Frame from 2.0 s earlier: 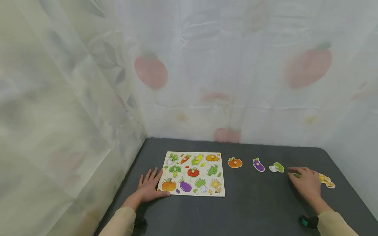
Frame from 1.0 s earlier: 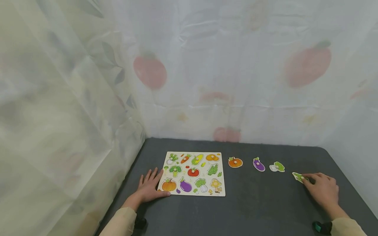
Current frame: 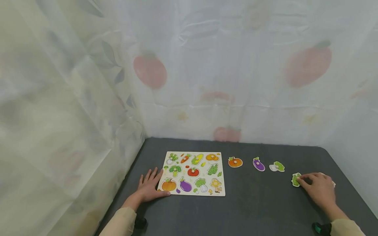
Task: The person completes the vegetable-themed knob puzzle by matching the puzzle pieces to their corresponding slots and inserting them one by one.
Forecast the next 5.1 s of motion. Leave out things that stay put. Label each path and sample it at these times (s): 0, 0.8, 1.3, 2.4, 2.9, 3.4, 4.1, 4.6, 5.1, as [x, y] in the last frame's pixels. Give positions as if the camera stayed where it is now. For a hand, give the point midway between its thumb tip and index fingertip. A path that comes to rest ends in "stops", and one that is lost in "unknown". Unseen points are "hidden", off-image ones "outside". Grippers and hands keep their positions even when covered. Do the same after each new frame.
green pea pod puzzle piece: [297, 180] [296, 180] [288, 174] [231, 169] [218, 171] [213, 170] stops
right hand: [298, 181] [297, 181] [289, 176] [230, 170] [216, 170] [211, 170] stops

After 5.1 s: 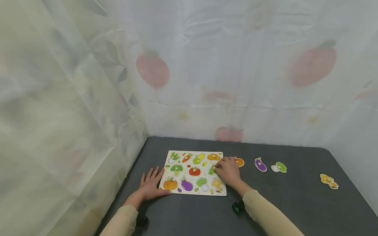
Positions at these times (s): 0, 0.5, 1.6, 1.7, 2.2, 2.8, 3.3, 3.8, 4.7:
right hand: [211, 170] [211, 170] [217, 167] [220, 166] [233, 164] stops

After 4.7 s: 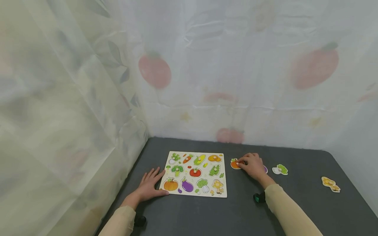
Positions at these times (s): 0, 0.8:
orange pumpkin puzzle piece: [237, 164] [213, 166]
right hand: [234, 164] [209, 167]

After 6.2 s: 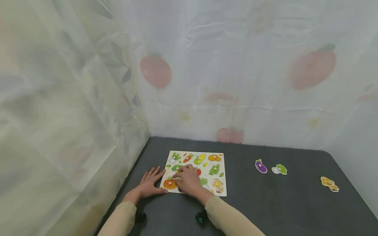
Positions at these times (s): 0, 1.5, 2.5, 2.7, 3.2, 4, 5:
right hand: [170, 179] [251, 164] [259, 166] [259, 166] [258, 166] [259, 166] [253, 164]

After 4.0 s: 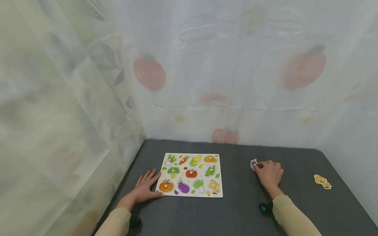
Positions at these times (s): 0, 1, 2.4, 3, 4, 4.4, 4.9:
purple eggplant puzzle piece: [256, 166] [250, 164] [187, 183] [184, 186] stops
right hand: [254, 166] [248, 164] [183, 183] [179, 186] stops

